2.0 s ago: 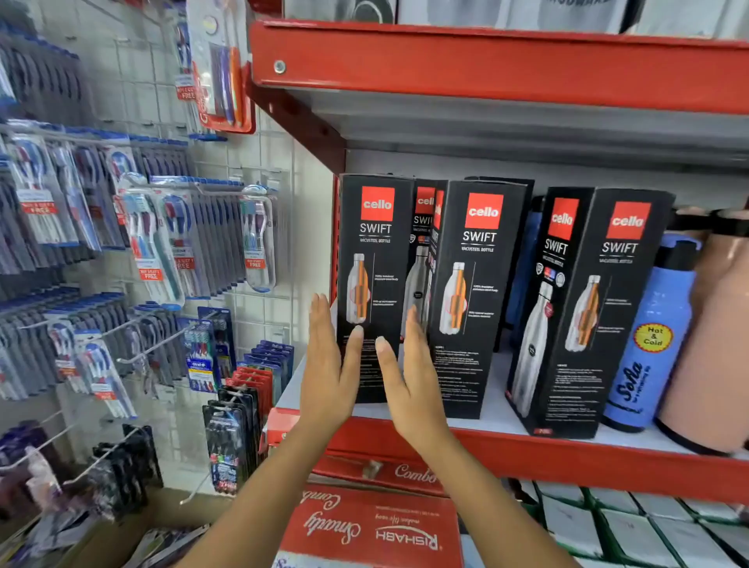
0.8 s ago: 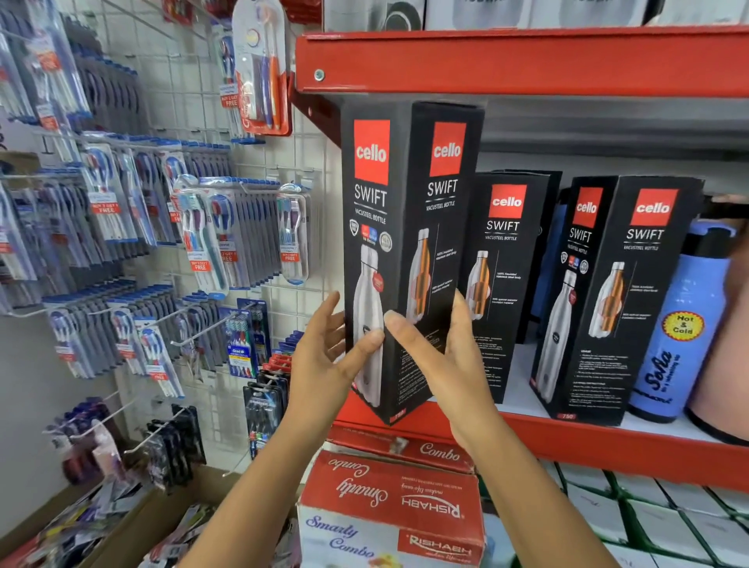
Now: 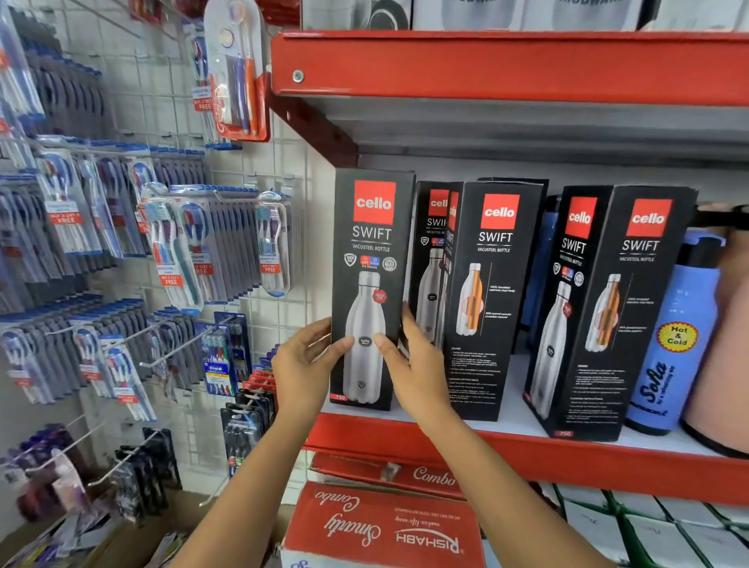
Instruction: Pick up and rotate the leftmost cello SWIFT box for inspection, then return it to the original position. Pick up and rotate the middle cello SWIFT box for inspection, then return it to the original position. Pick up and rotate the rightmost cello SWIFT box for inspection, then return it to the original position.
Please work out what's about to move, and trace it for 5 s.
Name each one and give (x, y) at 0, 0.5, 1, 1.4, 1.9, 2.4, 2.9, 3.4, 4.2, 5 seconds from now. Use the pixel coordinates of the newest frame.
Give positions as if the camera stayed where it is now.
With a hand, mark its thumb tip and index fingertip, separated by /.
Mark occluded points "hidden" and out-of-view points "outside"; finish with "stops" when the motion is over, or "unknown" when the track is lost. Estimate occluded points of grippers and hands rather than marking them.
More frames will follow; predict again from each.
black cello SWIFT bottle box: (487, 300) (487, 300) (487, 300) (488, 298) (535, 278) (537, 296) (490, 288) (460, 294) stops
black cello SWIFT bottle box: (606, 312) (606, 312) (606, 312) (606, 312) (606, 312) (606, 312) (606, 312) (606, 312) (606, 312) (631, 287)
left hand: (353, 342)/(338, 320) (355, 341)/(339, 321) (406, 353)/(395, 330) (461, 344)/(436, 322) (475, 349)/(478, 321) (512, 382)/(457, 326) (462, 357)/(452, 334) (441, 354)/(429, 342) (560, 384)/(538, 353) (594, 369)/(584, 333)
right hand: (377, 334)/(400, 299) (382, 337)/(404, 302) (479, 357)/(486, 332) (476, 353)/(518, 324) (510, 366)/(545, 320) (528, 386)/(557, 314) (491, 356)/(504, 316) (476, 357)/(489, 325) (641, 378)/(648, 353) (662, 365)/(649, 334)

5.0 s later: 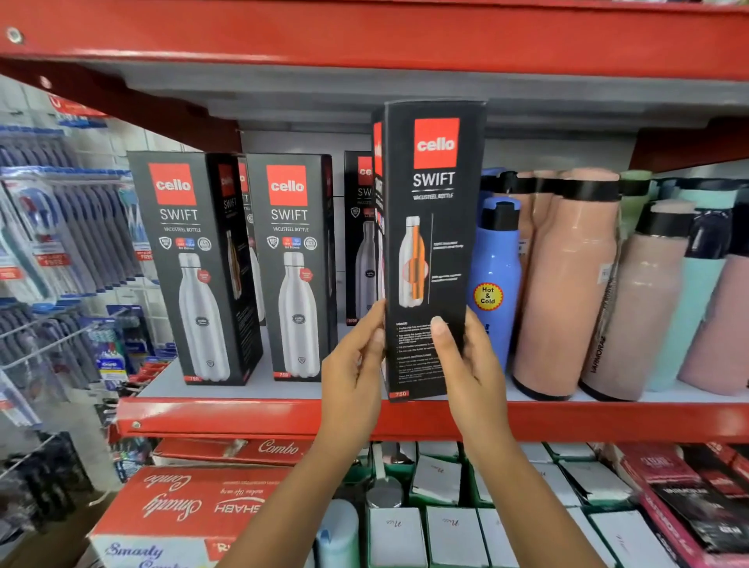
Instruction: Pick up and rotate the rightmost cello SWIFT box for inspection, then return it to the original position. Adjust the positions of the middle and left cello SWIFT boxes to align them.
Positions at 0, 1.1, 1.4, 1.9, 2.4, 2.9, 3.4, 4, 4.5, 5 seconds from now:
black cello SWIFT bottle box: (294, 267) (294, 267) (294, 267) (294, 267) (294, 267) (294, 267) (294, 267) (297, 267) (283, 271) (279, 273)
black cello SWIFT bottle box: (427, 252) (394, 259) (386, 268) (380, 268) (381, 270) stops
left hand: (381, 331)/(381, 298) (377, 329)/(357, 294) (368, 330)/(349, 302) (364, 346)/(342, 318) (359, 355)/(344, 330) (361, 368)/(344, 339) (280, 351)/(267, 326) (261, 333)/(261, 319) (237, 342)/(241, 326) (228, 351)/(233, 331)
right hand: (435, 322)/(438, 294) (404, 321)/(417, 290) (395, 325)/(409, 297) (401, 337)/(419, 304) (398, 351)/(409, 317) (401, 361)/(414, 320) (351, 354)/(354, 322) (296, 341)/(329, 315) (282, 353)/(316, 323) (273, 363)/(314, 328)

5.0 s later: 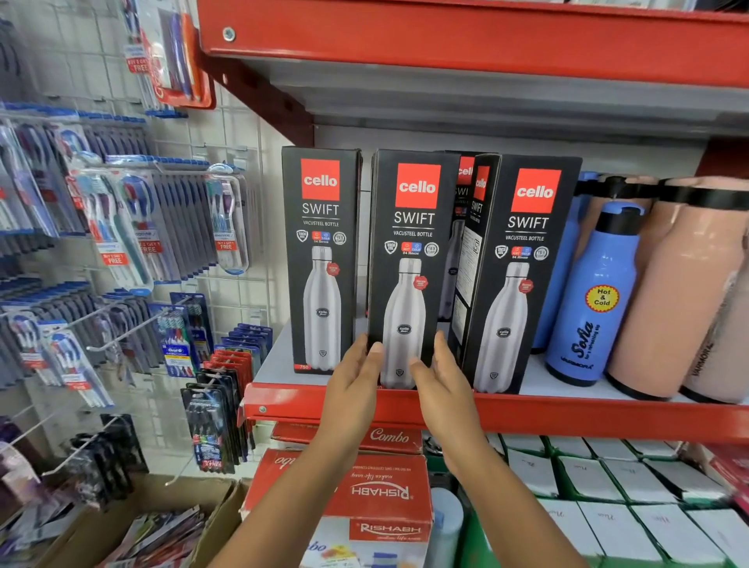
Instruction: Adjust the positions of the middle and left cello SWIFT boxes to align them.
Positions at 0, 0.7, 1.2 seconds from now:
left hand: (379, 342)/(366, 323) (290, 320)/(286, 316) (271, 327)/(282, 325)
right hand: (412, 354)/(438, 322) (322, 353)/(349, 321) (313, 357)/(340, 326)

